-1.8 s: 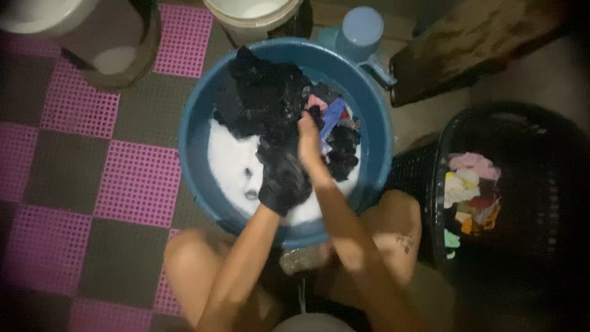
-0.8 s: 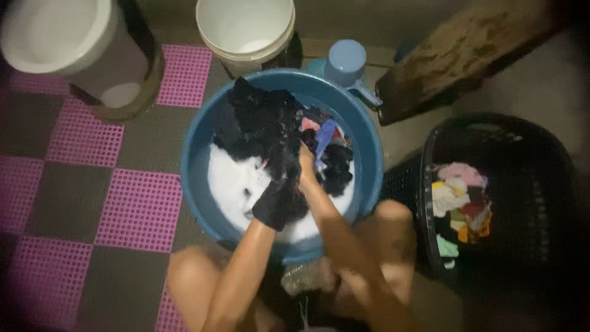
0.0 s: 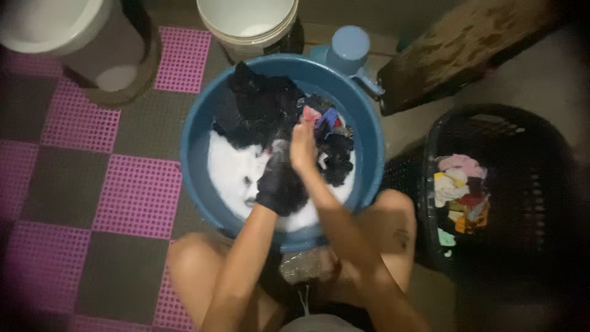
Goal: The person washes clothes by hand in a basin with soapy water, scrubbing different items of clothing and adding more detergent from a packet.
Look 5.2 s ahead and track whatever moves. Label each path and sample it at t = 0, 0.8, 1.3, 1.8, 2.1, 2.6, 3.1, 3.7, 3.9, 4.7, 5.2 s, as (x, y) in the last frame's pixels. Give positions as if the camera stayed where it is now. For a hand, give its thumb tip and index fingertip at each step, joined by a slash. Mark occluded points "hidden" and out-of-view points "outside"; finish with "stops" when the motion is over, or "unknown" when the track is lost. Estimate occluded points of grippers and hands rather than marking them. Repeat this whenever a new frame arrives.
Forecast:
black garment: (282, 177) (269, 157) (275, 177) (273, 164) (287, 170) (283, 178) (280, 173) (276, 172) (275, 176) (274, 172) (275, 181)
cream soap bar: (271, 152) (276, 163) (279, 170) hidden hidden hidden hidden hidden hidden hidden hidden
left hand: (277, 151)/(285, 151) (283, 153)/(289, 152) (286, 154)/(292, 153) (281, 153)/(287, 151) (278, 145)/(284, 143) (284, 117)/(292, 113) (266, 136)/(271, 131) (273, 152)/(278, 148) (274, 152)/(279, 148) (276, 114)/(280, 110) (264, 105)/(267, 100)
right hand: (290, 133)/(293, 122) (287, 136)/(287, 126) (269, 167)/(267, 157) (293, 142)/(295, 132) (294, 136)/(295, 128) (299, 144)/(297, 137) (296, 147)/(293, 148) (271, 151)/(274, 149) (279, 136)/(283, 133) (298, 167)/(298, 161) (283, 174)/(276, 174)

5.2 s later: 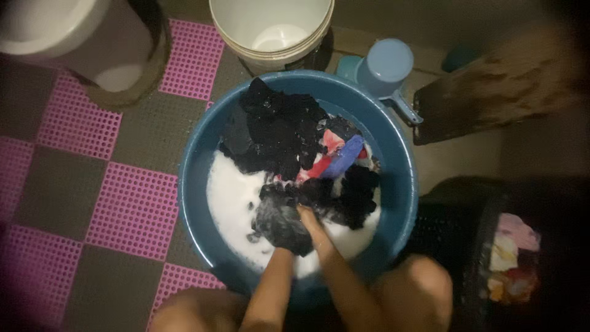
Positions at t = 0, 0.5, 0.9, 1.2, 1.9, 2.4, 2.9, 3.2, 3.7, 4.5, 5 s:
black garment: (283, 218) (265, 209) (270, 199) (285, 206) (249, 216) (301, 216) (281, 202) (254, 186) (291, 212) (270, 191) (249, 200)
left hand: (278, 136)/(282, 129) (282, 212)/(285, 203) (284, 245)/(288, 237) (283, 229)/(285, 221) (289, 211)/(291, 200) (289, 203)/(291, 193) (292, 206)/(294, 195) (294, 204)/(294, 193) (291, 201)/(291, 189) (289, 200)/(288, 186) (280, 196)/(278, 181)
right hand: (293, 199)/(286, 198) (277, 157)/(278, 144) (289, 137)/(292, 115) (290, 165)/(300, 141) (243, 187)/(250, 182) (281, 194)/(291, 168) (298, 177)/(302, 152) (306, 173)/(306, 152) (267, 212)/(275, 185) (309, 171)/(309, 158) (258, 177)/(267, 169)

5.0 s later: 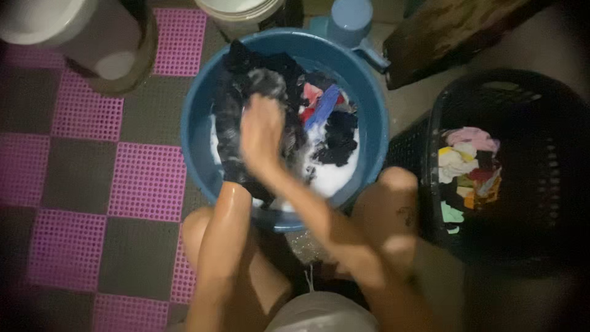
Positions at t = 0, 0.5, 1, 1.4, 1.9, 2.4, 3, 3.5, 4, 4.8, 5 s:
black garment: (242, 138) (271, 140) (260, 156) (268, 139) (254, 135) (271, 152) (262, 128) (263, 166) (264, 124) (260, 136) (270, 106)
left hand: (267, 140)/(264, 130) (267, 137)/(264, 126) (273, 138)/(268, 127) (264, 123)/(265, 112) (266, 121)/(265, 107) (281, 126)/(282, 108) (267, 119)/(264, 98) (281, 144)/(280, 120) (241, 135)/(246, 109) (229, 121)/(226, 100) (243, 104)/(238, 89)
right hand: (245, 109)/(252, 104) (226, 136)/(219, 115) (260, 137)/(265, 117) (306, 126)/(304, 119) (250, 141)/(249, 132) (288, 112)/(288, 104) (305, 107)/(299, 111) (273, 109)/(278, 113) (370, 55)/(316, 42) (312, 59)/(308, 60) (315, 61)/(294, 62)

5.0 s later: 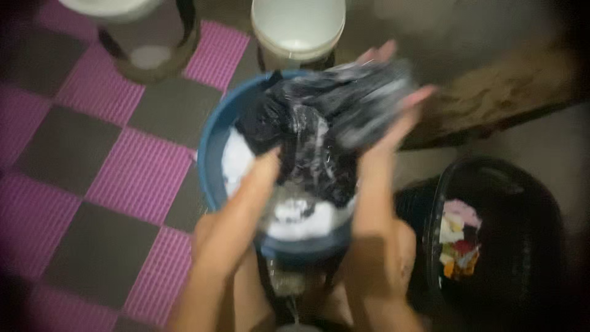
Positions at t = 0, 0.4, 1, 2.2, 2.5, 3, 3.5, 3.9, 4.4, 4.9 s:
black garment: (327, 115) (305, 132) (275, 133) (297, 136) (311, 118) (315, 122) (316, 143) (307, 154) (341, 121) (325, 138)
left hand: (295, 108)/(293, 93) (305, 131)/(302, 122) (285, 135)/(279, 127) (308, 129)/(301, 115) (298, 121)/(287, 110) (316, 115)/(310, 116) (311, 114)/(312, 124) (312, 113)/(316, 120) (332, 137)/(331, 126) (298, 106)/(305, 110)
right hand: (393, 89)/(371, 85) (339, 86)/(335, 93) (330, 104)/(307, 111) (328, 135)/(323, 131) (372, 93)/(359, 81) (330, 115)/(334, 109) (341, 127)/(336, 125) (324, 102)/(320, 112) (393, 46)/(382, 51) (350, 123)/(353, 114)

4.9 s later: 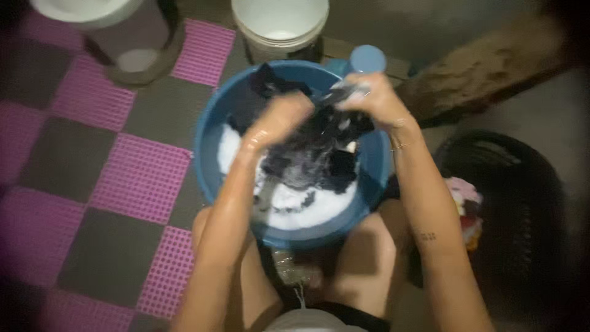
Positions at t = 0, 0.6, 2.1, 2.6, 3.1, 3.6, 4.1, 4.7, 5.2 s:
black garment: (318, 129) (321, 143) (327, 125) (299, 131) (296, 134) (315, 144) (332, 118) (318, 139) (306, 141)
left hand: (289, 99)/(297, 103) (320, 123)/(328, 122) (325, 119)/(318, 103) (302, 110)/(302, 106) (298, 102)/(272, 88) (322, 116)/(323, 116) (308, 133)/(305, 120) (329, 127)/(330, 112) (308, 110)/(307, 114)
right hand: (340, 112)/(344, 103) (330, 91)/(334, 85) (368, 77)/(361, 77) (306, 97)/(308, 104) (314, 139)/(319, 116) (323, 101)/(326, 110) (381, 88)/(365, 76) (334, 122)/(334, 116) (318, 118)/(324, 114)

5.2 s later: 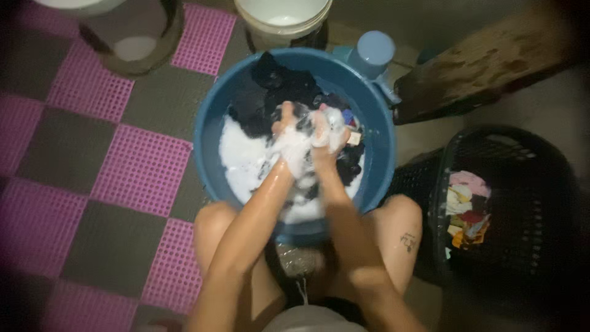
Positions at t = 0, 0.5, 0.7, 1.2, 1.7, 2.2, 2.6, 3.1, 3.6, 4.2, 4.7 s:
black garment: (307, 138) (306, 130) (324, 128) (332, 126) (301, 108) (317, 130) (297, 139) (300, 153) (281, 155) (294, 151) (327, 113)
left hand: (308, 106)/(307, 110) (331, 110)/(314, 105) (305, 89)/(304, 97) (339, 146)/(321, 136) (291, 99)/(299, 97) (302, 99)/(319, 99) (292, 141)/(284, 147) (285, 155)/(291, 154) (275, 174)/(276, 150) (299, 169)/(273, 146) (306, 115)/(297, 97)
right hand: (319, 115)/(326, 110) (328, 145)/(321, 138) (352, 124)/(347, 113) (356, 90)/(367, 82) (336, 114)/(326, 106) (347, 122)/(338, 120) (285, 153)/(282, 149) (314, 139)/(312, 136) (283, 166)/(301, 147) (297, 148)/(309, 136) (369, 97)/(359, 90)

